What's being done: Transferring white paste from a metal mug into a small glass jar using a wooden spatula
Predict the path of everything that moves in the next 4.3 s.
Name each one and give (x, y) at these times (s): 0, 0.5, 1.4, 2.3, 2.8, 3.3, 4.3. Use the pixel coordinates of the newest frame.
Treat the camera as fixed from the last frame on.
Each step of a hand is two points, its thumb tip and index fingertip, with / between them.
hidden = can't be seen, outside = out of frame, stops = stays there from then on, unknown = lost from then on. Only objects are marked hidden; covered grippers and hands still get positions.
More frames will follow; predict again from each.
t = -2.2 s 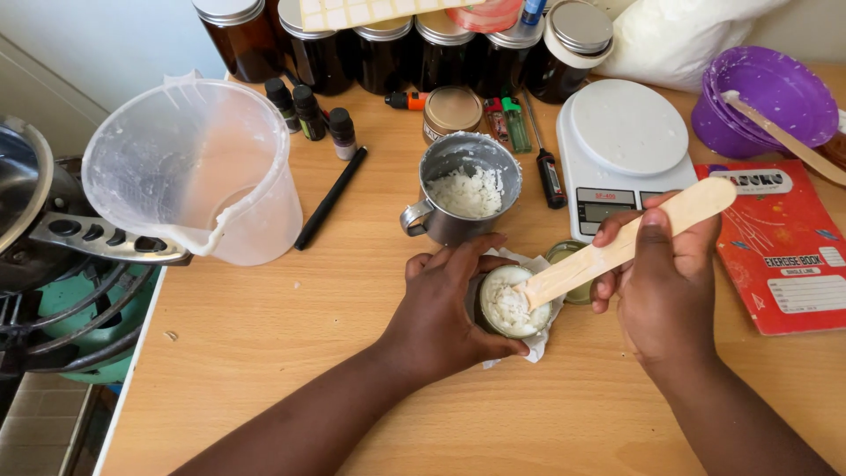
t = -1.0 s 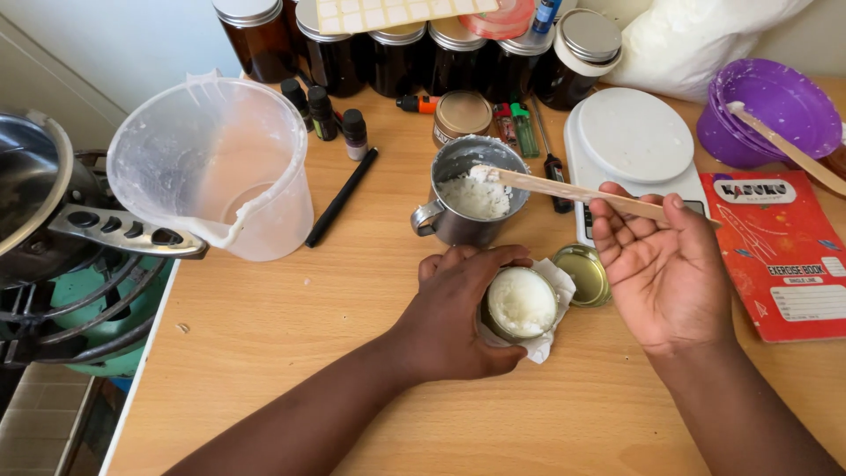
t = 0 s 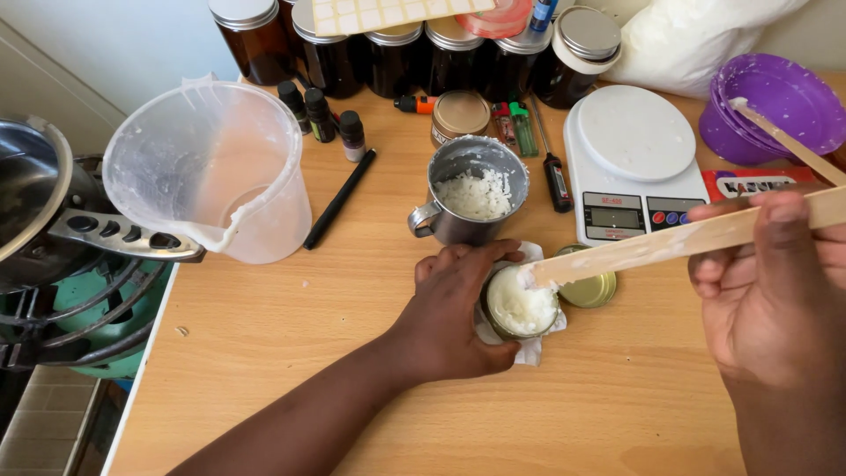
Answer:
wide wooden spatula: (694, 238) (670, 307) (704, 308) (693, 241) (642, 246) (697, 252) (683, 248)
right hand: (788, 205)/(755, 206) (661, 307)/(649, 287) (691, 297)/(686, 277) (707, 215)/(726, 210) (665, 219)/(673, 213) (725, 234)/(739, 220) (692, 225)/(711, 223)

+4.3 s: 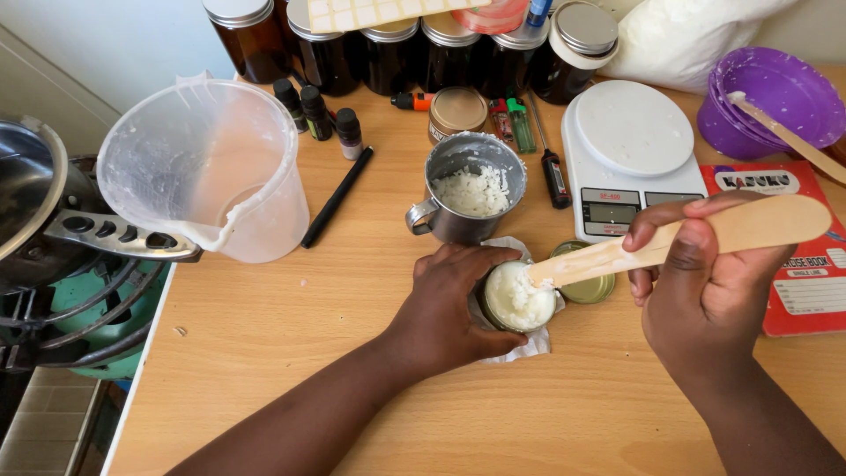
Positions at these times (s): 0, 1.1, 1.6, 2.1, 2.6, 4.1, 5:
wide wooden spatula: (679, 243) (693, 256) (653, 234) (688, 255) (653, 239) (605, 191) (614, 189)
left hand: (520, 347)/(518, 259) (523, 356)/(527, 267) (522, 358)/(528, 269) (528, 351)/(521, 263) (524, 347)/(524, 265) (533, 355)/(497, 244) (551, 361)/(511, 249)
right hand: (688, 221)/(707, 218) (724, 244)/(736, 226) (669, 213)/(674, 205) (693, 250)/(699, 234) (667, 215)/(672, 212) (693, 191)/(657, 197) (695, 192)/(662, 195)

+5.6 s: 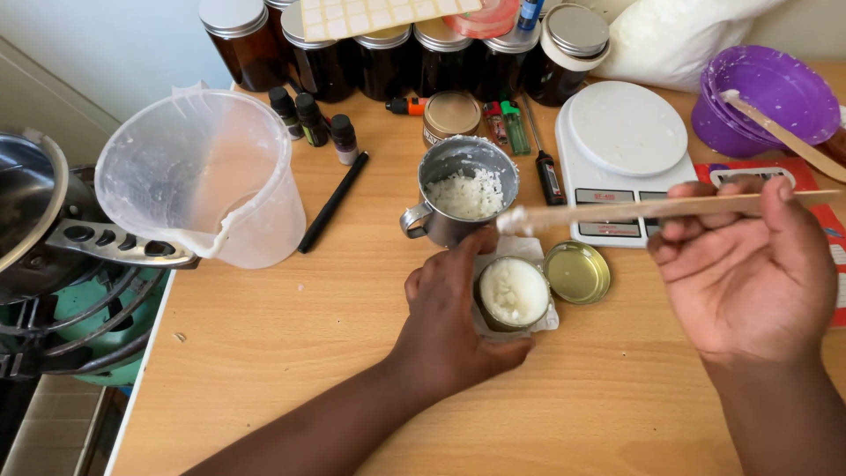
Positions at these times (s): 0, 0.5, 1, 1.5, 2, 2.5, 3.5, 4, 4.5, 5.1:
wide wooden spatula: (668, 208) (669, 256) (667, 262) (658, 270) (665, 278) (678, 279) (683, 250) (680, 274) (622, 237) (655, 243)
left hand: (528, 348)/(493, 240) (519, 332)/(487, 238) (513, 332)/(489, 241) (512, 332)/(489, 241) (514, 334)/(489, 240) (512, 333)/(491, 244) (526, 344)/(496, 252) (521, 342)/(495, 262) (523, 341)/(496, 261) (529, 341)/(489, 253)
right hand: (775, 184)/(731, 196) (704, 241)/(697, 247) (717, 252)/(708, 257) (692, 270)/(680, 265) (719, 275)/(706, 263) (730, 284)/(715, 259) (767, 238)/(734, 212) (742, 271)/(740, 256) (676, 192)/(664, 196) (704, 221)/(710, 209)

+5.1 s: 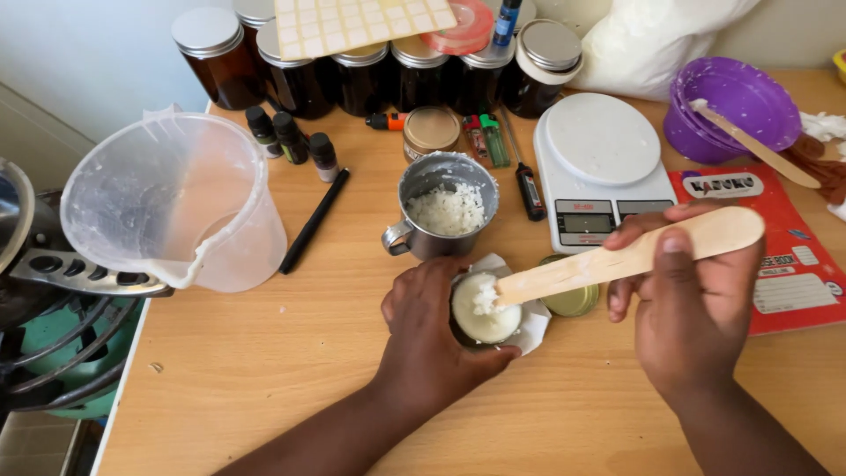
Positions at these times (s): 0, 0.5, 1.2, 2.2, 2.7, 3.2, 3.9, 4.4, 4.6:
wide wooden spatula: (629, 258) (599, 261) (605, 253) (634, 250) (625, 253) (615, 237) (603, 212) (622, 227) (610, 224)
small glass jar of white paste: (485, 311) (485, 312) (484, 304) (484, 303) (483, 303) (481, 293) stops
left hand: (512, 356)/(470, 269) (510, 358)/(477, 274) (510, 350)/(478, 264) (502, 350)/(467, 257) (503, 344)/(473, 267) (501, 336)/(467, 253) (493, 337)/(467, 253) (500, 334)/(467, 257) (501, 335)/(467, 258)
right hand: (674, 236)/(679, 223) (624, 244)/(626, 223) (654, 228)/(648, 216) (684, 234)/(688, 217) (676, 235)/(689, 217) (657, 220)/(669, 195) (661, 181)/(663, 156) (654, 210)/(669, 189) (644, 198)/(657, 182)

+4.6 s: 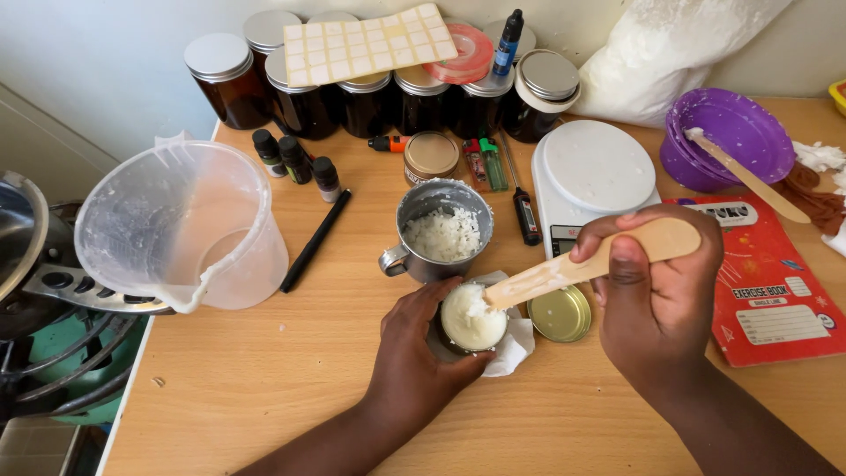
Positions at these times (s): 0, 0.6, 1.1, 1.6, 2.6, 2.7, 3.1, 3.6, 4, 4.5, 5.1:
wide wooden spatula: (591, 266) (550, 258) (579, 199) (562, 208) (594, 265) (591, 266) (575, 272) (589, 257) (594, 256) (593, 241) (560, 266)
right hand: (622, 244)/(636, 228) (590, 211)/(587, 210) (653, 183)/(642, 171) (652, 186)/(631, 199) (637, 247)/(621, 244) (631, 252)/(614, 245) (637, 256)/(611, 255) (656, 235)/(629, 238) (642, 238)/(626, 236) (645, 212)/(628, 215) (600, 230)/(587, 234)

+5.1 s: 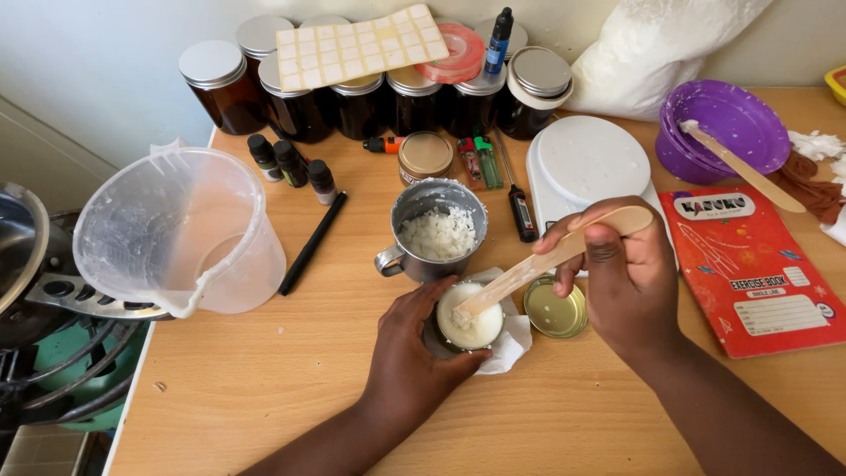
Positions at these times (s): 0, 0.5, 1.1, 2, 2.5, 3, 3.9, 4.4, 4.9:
wide wooden spatula: (553, 262) (597, 258) (556, 255) (612, 246) (571, 266) (559, 260) (579, 274) (560, 257) (587, 240)
right hand: (591, 226)/(579, 230) (635, 230)/(612, 236) (588, 211)/(575, 230) (653, 202)/(655, 188) (596, 235)/(600, 227) (591, 216)/(596, 219) (604, 249)/(612, 236) (591, 216)/(593, 213) (633, 201)/(627, 197)

